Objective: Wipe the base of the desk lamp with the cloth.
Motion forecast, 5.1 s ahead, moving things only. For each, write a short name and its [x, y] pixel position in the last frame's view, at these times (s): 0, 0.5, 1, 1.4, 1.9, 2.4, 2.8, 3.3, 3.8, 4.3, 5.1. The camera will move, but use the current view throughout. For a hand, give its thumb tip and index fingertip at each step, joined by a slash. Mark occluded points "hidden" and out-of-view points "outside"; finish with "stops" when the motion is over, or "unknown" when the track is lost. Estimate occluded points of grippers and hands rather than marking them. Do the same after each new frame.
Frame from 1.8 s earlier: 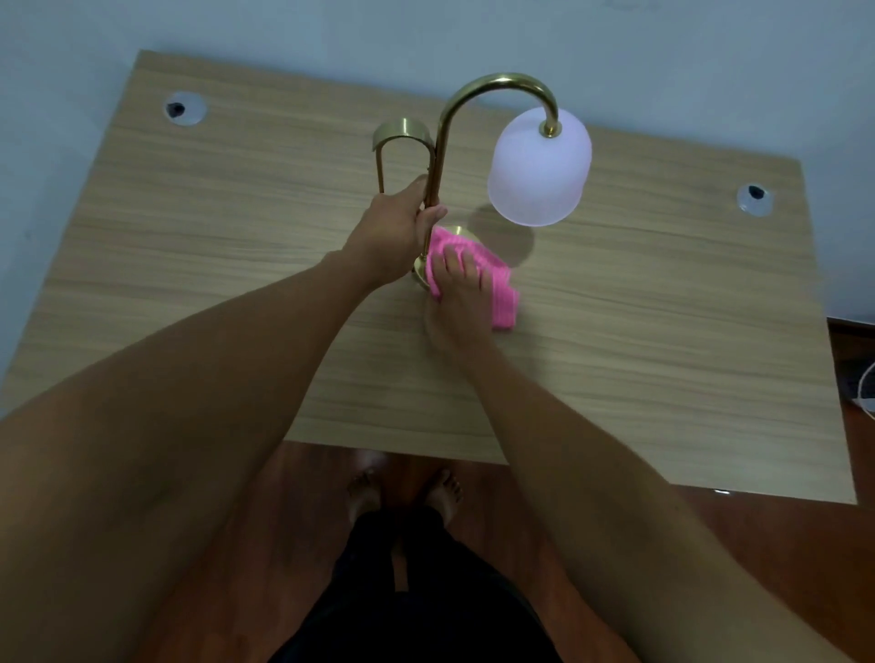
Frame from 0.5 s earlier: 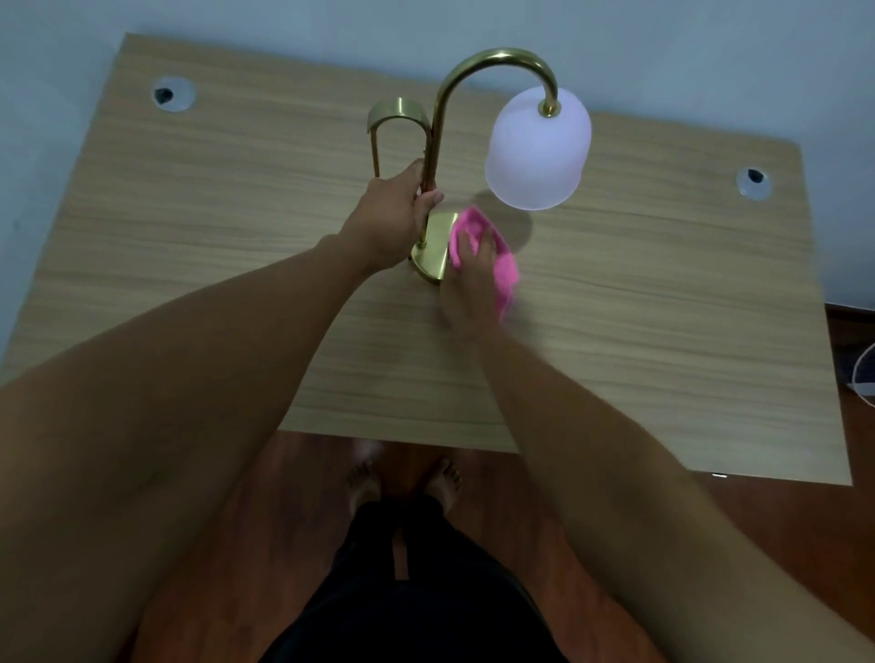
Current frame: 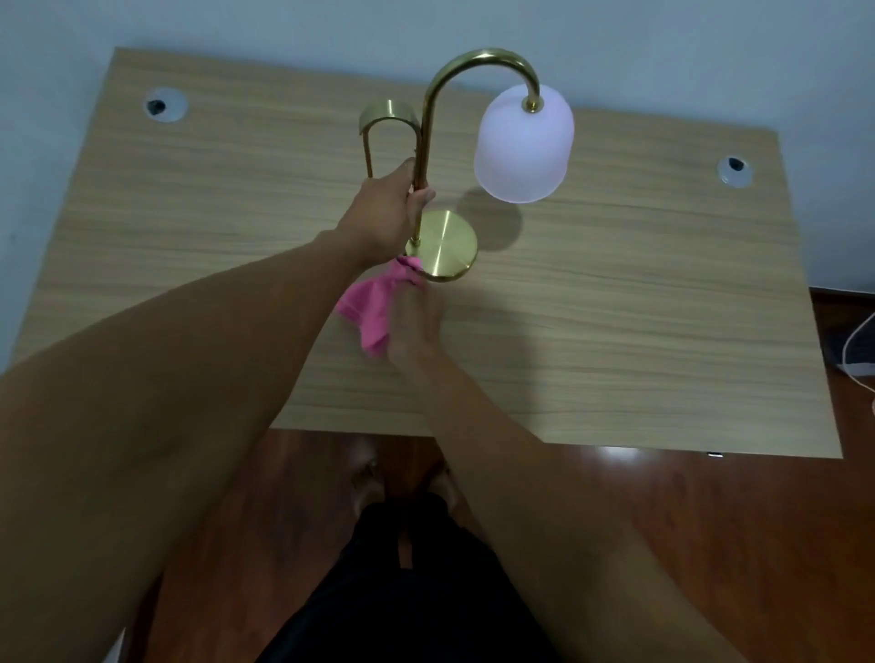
pink cloth: [375, 301] [458, 263] [468, 272] [494, 245] [436, 277] [469, 274] [476, 250] [421, 262] [491, 248] [440, 273] [385, 283]
right hand: [402, 288]/[391, 282] [419, 271]/[416, 244] [451, 294]/[434, 272] [488, 249]/[486, 234] [409, 284]/[400, 259] [467, 298]/[447, 277] [473, 275]/[468, 245] [411, 303]/[396, 266] [491, 264]/[490, 221] [440, 295]/[421, 269] [385, 303]/[384, 277]

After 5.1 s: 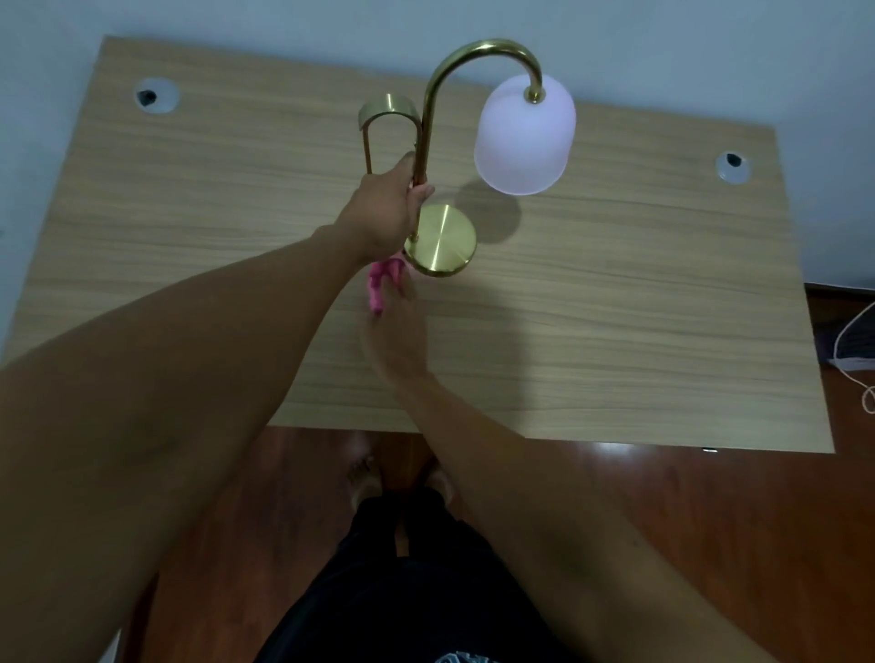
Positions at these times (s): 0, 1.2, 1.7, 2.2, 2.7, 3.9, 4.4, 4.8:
pink cloth: [383, 279] [510, 239] [424, 263] [412, 268] [436, 243] [447, 268] [540, 232] [502, 283]
left hand: [429, 180]/[424, 185] [430, 180]/[424, 179] [430, 182]/[423, 182] [431, 182]/[423, 182] [429, 183]/[424, 178] [430, 184]/[423, 179] [430, 181]/[424, 176] [425, 217]/[403, 217]
right hand: [383, 300]/[382, 273] [508, 259]/[507, 227] [420, 283]/[419, 261] [406, 297]/[388, 263] [453, 264]/[440, 243] [438, 291]/[429, 260] [537, 278]/[549, 239] [517, 275]/[503, 260]

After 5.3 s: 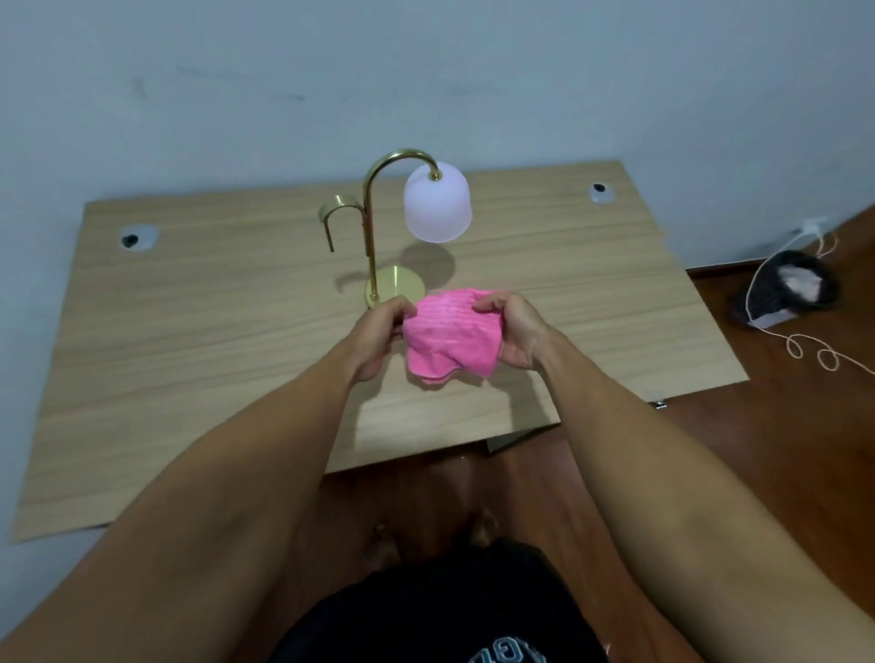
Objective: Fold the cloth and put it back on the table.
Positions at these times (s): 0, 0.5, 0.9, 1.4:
pink cloth: [451, 334] [523, 336] [587, 333] [599, 349]
left hand: [416, 314]/[411, 317] [489, 312]/[490, 312] [555, 311]/[558, 317] [567, 332]/[563, 337]
right hand: [473, 315]/[454, 307] [548, 314]/[538, 315] [608, 304]/[591, 303] [623, 320]/[623, 323]

